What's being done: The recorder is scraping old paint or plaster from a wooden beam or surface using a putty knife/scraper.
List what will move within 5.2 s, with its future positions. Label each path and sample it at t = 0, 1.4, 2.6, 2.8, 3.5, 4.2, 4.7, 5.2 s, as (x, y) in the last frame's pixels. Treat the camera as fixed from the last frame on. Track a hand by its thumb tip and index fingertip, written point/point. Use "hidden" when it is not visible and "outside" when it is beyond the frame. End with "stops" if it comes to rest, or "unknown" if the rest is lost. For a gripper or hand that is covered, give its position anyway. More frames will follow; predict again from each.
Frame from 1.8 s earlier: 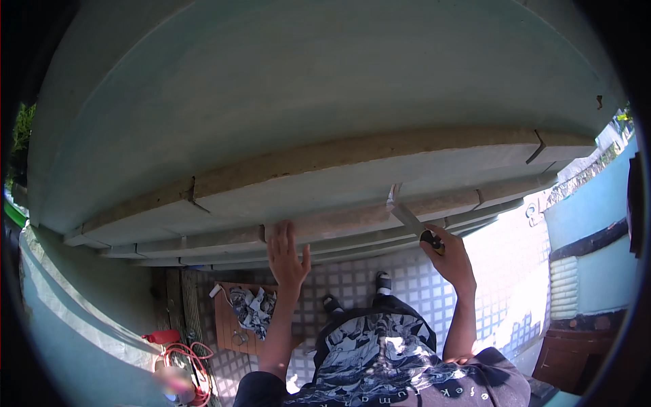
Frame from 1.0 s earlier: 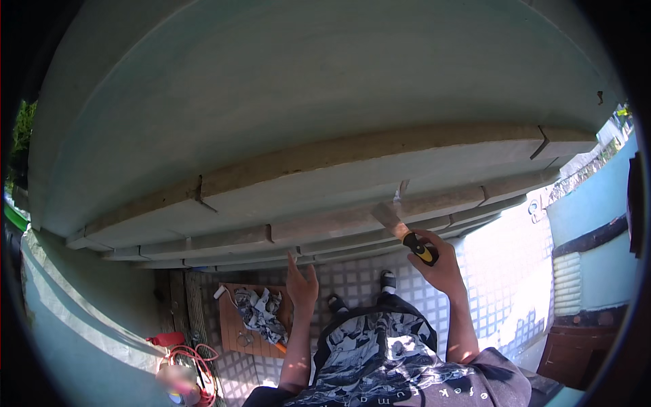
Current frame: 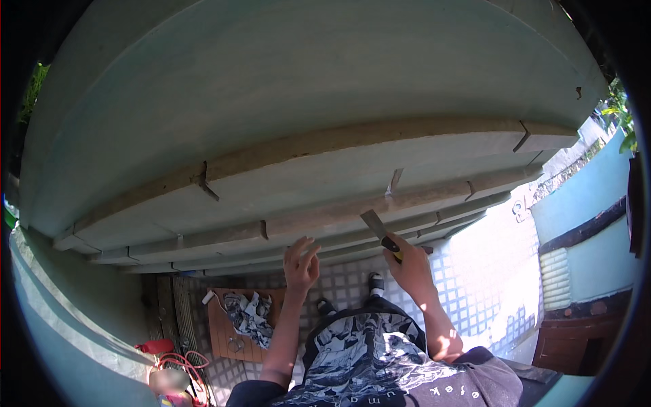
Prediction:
putty knife with black and yellow handle: (384, 238) (377, 236) (360, 239) (362, 244) (377, 237) (380, 231) (375, 241) (413, 232)
left hand: (311, 253)/(317, 246) (316, 229)/(314, 216) (314, 229)/(312, 216) (314, 230)/(312, 217) (313, 231)/(311, 218) (313, 231)/(308, 218) (312, 232)/(309, 219) (359, 236)/(359, 216)
right hand: (389, 254)/(391, 232) (359, 245)/(375, 248) (345, 269)/(358, 263) (347, 271)/(361, 265) (363, 262)/(379, 257) (372, 259)/(391, 254) (372, 272)/(385, 261) (401, 237)/(405, 237)

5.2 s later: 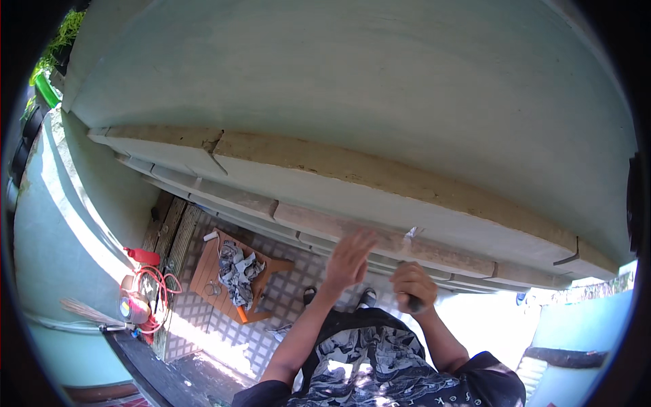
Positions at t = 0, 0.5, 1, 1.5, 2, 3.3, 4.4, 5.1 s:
putty knife with black and yellow handle: (409, 291) (474, 289) (470, 281) (472, 279) (472, 278) (432, 296) (444, 293) (448, 286)
left hand: (363, 260)/(373, 242) (300, 250)/(298, 232) (301, 264)/(304, 248) (301, 267)/(306, 253) (316, 272)/(322, 260) (347, 226)/(348, 228) stops
right hand: (394, 291)/(400, 291) (506, 291)/(489, 303) (503, 288)/(489, 297) (509, 287)/(493, 296) (504, 284)/(488, 296) (407, 319)/(423, 324) (419, 305)/(436, 313) (428, 304)/(442, 313)

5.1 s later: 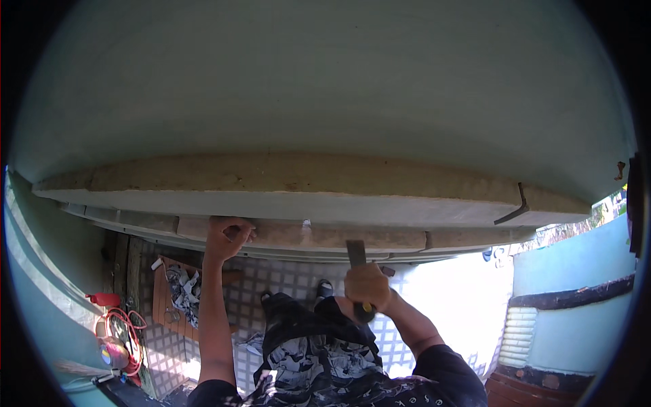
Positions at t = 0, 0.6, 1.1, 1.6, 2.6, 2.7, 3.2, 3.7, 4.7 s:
putty knife with black and yellow handle: (359, 274) (352, 291) (332, 287) (331, 273) (330, 272) (331, 280) (330, 270) (335, 270) (371, 277)
right hand: (337, 298)/(360, 305) (331, 315)/(352, 317) (313, 311)/(336, 313) (311, 300)/(334, 304) (314, 308)/(337, 309) (314, 309)/(336, 311) (313, 302)/(336, 306) (316, 300)/(341, 303) (353, 297)/(373, 303)

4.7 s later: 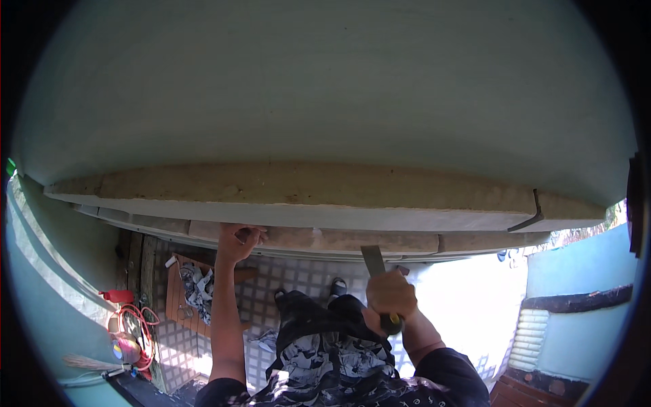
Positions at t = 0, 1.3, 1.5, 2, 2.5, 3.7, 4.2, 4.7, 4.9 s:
putty knife with black and yellow handle: (379, 282) (407, 289) (400, 274) (412, 268) (429, 283) (464, 263) (458, 259) (458, 268) (444, 270)
left hand: (254, 230)/(260, 231) (254, 227)/(257, 228) (253, 227)/(256, 228) (250, 229)/(255, 230) (249, 230)/(254, 230) (342, 278)/(352, 275) (341, 271)/(357, 266) (332, 267)/(346, 263) (323, 263)/(338, 258)
right hand: (360, 302)/(381, 308) (392, 309)/(407, 318) (382, 294)/(399, 303) (394, 285)/(407, 298) (418, 301)/(422, 308) (497, 256)/(482, 268) (487, 253)/(480, 263) (484, 265)/(473, 277) (473, 270)/(463, 281)

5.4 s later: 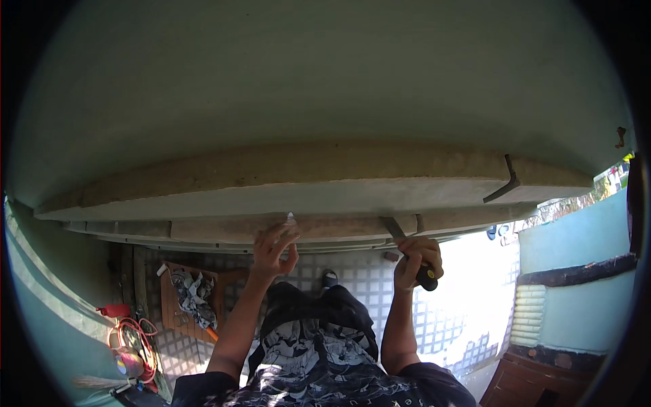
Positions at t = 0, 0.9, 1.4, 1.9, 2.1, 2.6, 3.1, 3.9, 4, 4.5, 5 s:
putty knife with black and yellow handle: (406, 247) (405, 257) (402, 249) (407, 268) (402, 255) (351, 261) (257, 238) (245, 241) (242, 245) (246, 265) (252, 278)
left hand: (288, 245)/(297, 235) (292, 244)/(300, 234) (293, 244)/(300, 232) (280, 246)/(279, 237) (249, 252)/(244, 243) (214, 255)/(190, 243) (221, 258)/(212, 242) (235, 241)/(222, 223) (235, 244)/(221, 226) (230, 242)/(221, 221) (228, 242)/(221, 220)
right hand: (424, 256)/(420, 260) (416, 265)/(408, 278) (414, 256)/(408, 273) (420, 271)/(413, 286) (410, 259)/(407, 275) (330, 261)/(336, 269) (252, 235)/(265, 240) (241, 238)/(259, 240) (239, 252)/(254, 251) (246, 300)/(253, 290) (248, 305)/(253, 302)

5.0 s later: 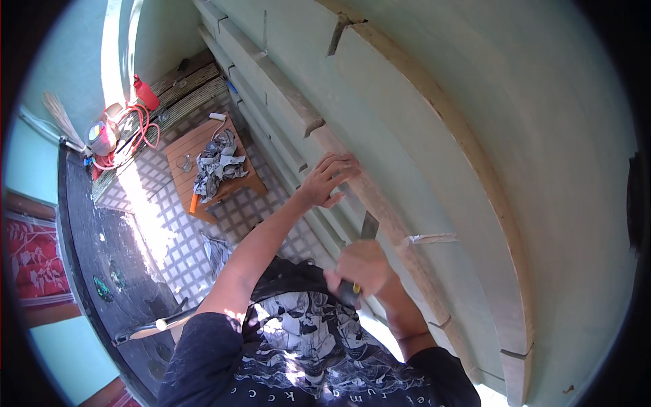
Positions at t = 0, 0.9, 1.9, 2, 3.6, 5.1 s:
putty knife with black and yellow handle: (361, 252) (364, 238) (368, 228) (365, 234) (409, 340) (461, 375)
left hand: (345, 194)/(355, 173) (343, 195)/(353, 174) (343, 194)/(352, 174) (343, 194)/(352, 175) (343, 198)/(348, 163) (430, 345)/(441, 324)
right hand: (326, 261)/(341, 267) (328, 250)/(347, 261) (333, 251)/(352, 260) (333, 246)/(351, 256) (423, 367)/(412, 365) (468, 387)/(462, 386)

